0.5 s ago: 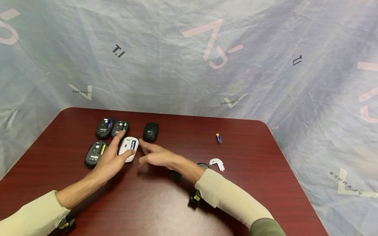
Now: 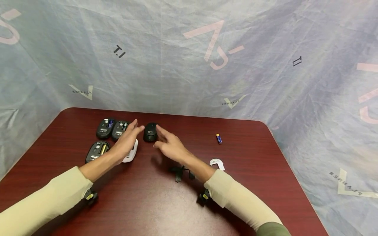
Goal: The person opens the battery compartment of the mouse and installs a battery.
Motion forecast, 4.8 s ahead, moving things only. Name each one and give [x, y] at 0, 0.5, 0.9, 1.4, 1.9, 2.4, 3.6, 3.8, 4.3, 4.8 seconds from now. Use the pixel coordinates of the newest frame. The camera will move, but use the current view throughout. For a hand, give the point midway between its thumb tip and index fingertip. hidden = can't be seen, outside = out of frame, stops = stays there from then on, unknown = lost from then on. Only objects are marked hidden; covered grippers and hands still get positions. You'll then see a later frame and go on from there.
black wireless mouse: [151, 132] [152, 132] [158, 131] [168, 131] [177, 132] [180, 133] [179, 134] [179, 135] [180, 135] [180, 139]
left hand: [140, 122] [147, 114] [154, 117] [163, 118] [172, 121] [174, 123] [175, 136] [175, 137] [177, 135] [179, 131]
right hand: [154, 134] [157, 131] [162, 129] [172, 126] [182, 127] [189, 128] [184, 133] stops

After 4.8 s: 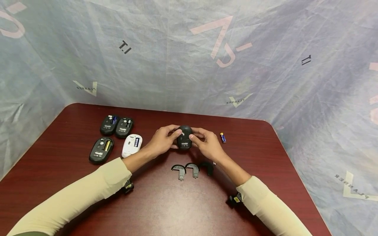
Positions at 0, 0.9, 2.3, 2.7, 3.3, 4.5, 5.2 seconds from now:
black battery cover: [186, 129] [186, 130] [189, 123] [195, 121] [198, 146] [197, 149] [197, 149]
right hand: [190, 132] [187, 132] [191, 125] [196, 125] [200, 145] [226, 135] [220, 136]

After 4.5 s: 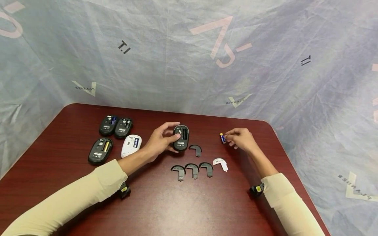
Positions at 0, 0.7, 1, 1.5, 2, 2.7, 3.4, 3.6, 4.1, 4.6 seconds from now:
blue and yellow battery: [223, 138] [220, 138] [216, 137] [205, 135] [199, 134] [194, 129] [188, 136] [188, 137] [186, 138] [184, 140]
right hand: [226, 136] [219, 136] [215, 135] [206, 133] [199, 130] [194, 126] [188, 133] [189, 132] [188, 131] [184, 133]

